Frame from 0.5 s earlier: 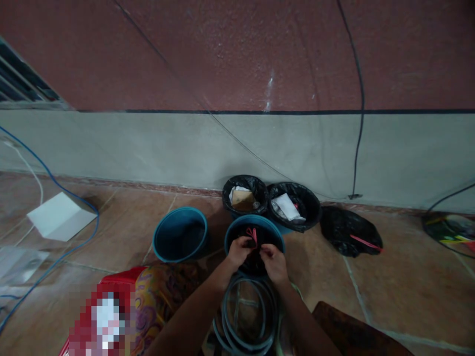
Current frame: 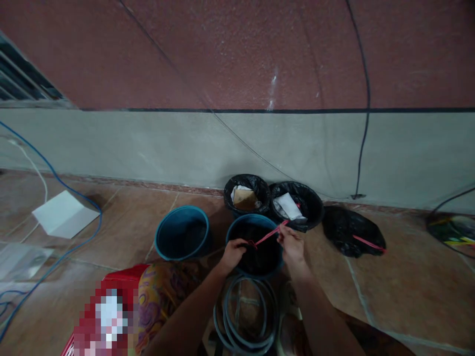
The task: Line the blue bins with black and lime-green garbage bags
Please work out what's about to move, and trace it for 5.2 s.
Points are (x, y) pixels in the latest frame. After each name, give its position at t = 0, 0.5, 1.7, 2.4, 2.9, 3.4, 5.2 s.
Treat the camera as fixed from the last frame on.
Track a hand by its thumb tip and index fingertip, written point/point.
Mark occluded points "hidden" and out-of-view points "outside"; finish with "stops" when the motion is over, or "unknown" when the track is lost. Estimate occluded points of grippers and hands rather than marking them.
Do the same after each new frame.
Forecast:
left hand: (246, 252)/(252, 248) (247, 247)/(250, 249) (247, 243)/(252, 237) (257, 244)/(258, 243) (252, 243)/(254, 242) (244, 229)/(248, 233) (205, 230)/(206, 215)
right hand: (278, 226)/(279, 230) (264, 249)/(266, 244) (263, 245)/(262, 244) (269, 240)/(270, 245) (273, 238)/(270, 236) unknown

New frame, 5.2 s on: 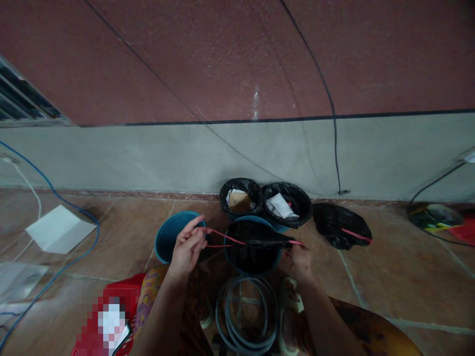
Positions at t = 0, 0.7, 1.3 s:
left hand: (203, 229)/(203, 217) (240, 242)/(240, 240) (239, 231)/(236, 224)
right hand: (293, 241)/(289, 244) (300, 241)/(298, 245) (260, 235)/(256, 227)

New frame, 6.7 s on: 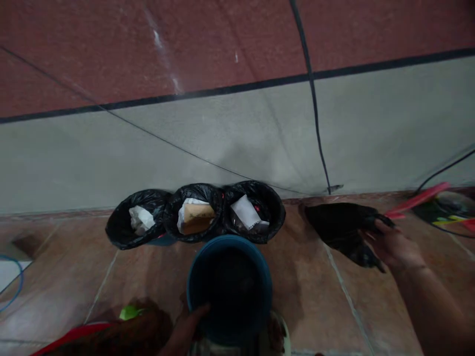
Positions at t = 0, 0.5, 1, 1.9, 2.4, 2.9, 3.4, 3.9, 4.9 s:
black drawstring garbage bag: hidden hidden (217, 309) (215, 315) (205, 322) (213, 314) (210, 311) (215, 323) (227, 287)
blue plastic bin: hidden hidden (209, 321) (206, 312) stops

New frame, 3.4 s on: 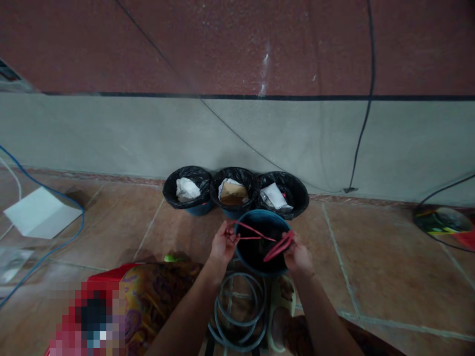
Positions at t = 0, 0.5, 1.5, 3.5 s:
black drawstring garbage bag: (262, 245) (266, 252) (263, 241) (232, 241)
blue plastic bin: (263, 241) (263, 241) (263, 241) (229, 252)
left hand: (228, 222)/(229, 229) (223, 242)/(217, 257) (250, 254)/(252, 233) (210, 260)/(204, 249)
right hand: (290, 234)/(287, 235) (312, 239)/(309, 239) (280, 248)/(272, 235) (245, 265)/(258, 248)

